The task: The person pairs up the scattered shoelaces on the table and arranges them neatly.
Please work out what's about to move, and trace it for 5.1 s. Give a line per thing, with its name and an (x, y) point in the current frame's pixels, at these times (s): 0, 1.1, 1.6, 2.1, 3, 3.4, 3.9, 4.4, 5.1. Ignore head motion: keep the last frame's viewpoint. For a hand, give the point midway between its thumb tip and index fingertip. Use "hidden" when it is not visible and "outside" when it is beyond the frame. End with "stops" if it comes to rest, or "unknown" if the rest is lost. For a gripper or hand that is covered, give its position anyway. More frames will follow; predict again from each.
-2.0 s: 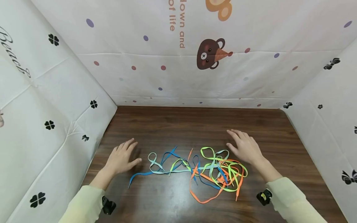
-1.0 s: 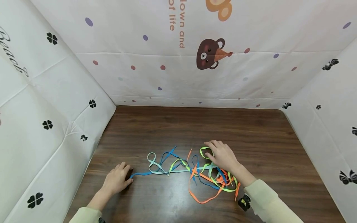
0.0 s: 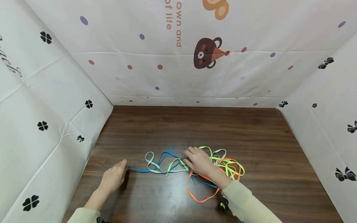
blue shoelace: (161, 160) (152, 166) (148, 167) (146, 166) (158, 170) (158, 167) (158, 167) (158, 158) (169, 148)
left hand: (125, 171) (129, 165) (128, 165) (122, 163) (105, 162) (100, 160) (97, 160) (96, 158) (105, 150)
right hand: (184, 159) (151, 167) (147, 170) (146, 169) (166, 174) (176, 172) (187, 173) (205, 162) (232, 149)

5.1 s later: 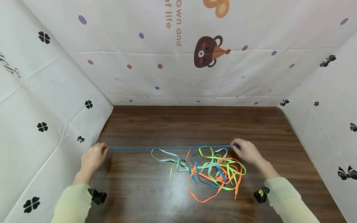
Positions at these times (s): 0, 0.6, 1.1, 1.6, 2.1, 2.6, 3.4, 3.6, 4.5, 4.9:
blue shoelace: (170, 147) (183, 135) (189, 125) (195, 121) (195, 126) stops
left hand: (106, 150) (119, 137) (128, 124) (135, 118) (140, 122) (142, 127) (141, 129) (141, 129) (140, 130) (145, 131)
right hand: (233, 148) (248, 136) (254, 123) (257, 115) (253, 121) (250, 127) (248, 129) (246, 131) stops

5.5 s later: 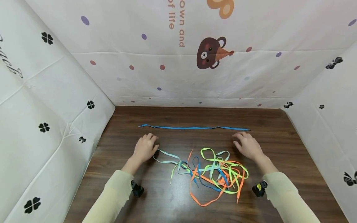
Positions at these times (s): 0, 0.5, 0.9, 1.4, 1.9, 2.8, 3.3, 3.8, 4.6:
blue shoelace: (210, 185) (210, 185) (210, 185) (210, 185) (209, 185) (204, 166) (205, 154) (204, 155) (191, 155)
left hand: (158, 143) (169, 157) (179, 161) (183, 163) (184, 162) (169, 158) (156, 157) (146, 157) (134, 156)
right hand: (236, 140) (225, 149) (215, 155) (202, 158) (197, 160) (204, 156) (208, 158) (216, 158) (226, 160)

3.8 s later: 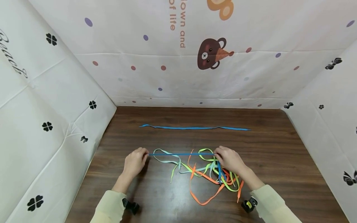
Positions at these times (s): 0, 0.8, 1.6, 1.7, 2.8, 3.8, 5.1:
blue shoelace: (205, 154) (192, 155) (187, 155) (186, 155) (182, 156) (179, 155) (192, 145)
left hand: (147, 157) (135, 155) (127, 153) (125, 152) (119, 154) (115, 155) (129, 145)
right hand: (216, 157) (226, 160) (236, 160) (237, 160) (232, 158) (235, 156) (256, 146)

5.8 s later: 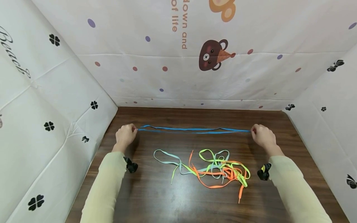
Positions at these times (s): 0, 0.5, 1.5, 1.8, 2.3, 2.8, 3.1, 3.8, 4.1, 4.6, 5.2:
left hand: (135, 130) (140, 123) (144, 129) (144, 130) (146, 131) (148, 130) (148, 130) (146, 133) (147, 136) (161, 146) (173, 162)
right hand: (256, 132) (256, 126) (253, 133) (252, 135) (252, 137) (250, 136) (250, 135) (249, 137) (248, 140) (241, 145) (227, 154)

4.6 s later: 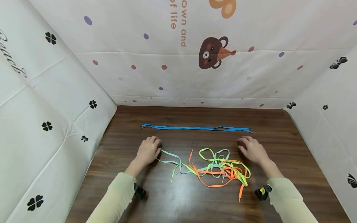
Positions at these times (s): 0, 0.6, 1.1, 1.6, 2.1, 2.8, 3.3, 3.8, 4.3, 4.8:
tangle of neon green and orange shoelaces: (223, 170) (223, 170) (223, 170) (223, 170) (223, 170) (223, 170) (223, 170) (231, 172) (220, 176) (223, 175)
left hand: (160, 146) (173, 161) (178, 165) (175, 164) (164, 161) (146, 158) (135, 157) (127, 156) (123, 153) (116, 153)
right hand: (242, 144) (227, 153) (215, 158) (201, 165) (189, 173) (189, 172) (191, 169) (199, 166) (209, 164) (221, 168)

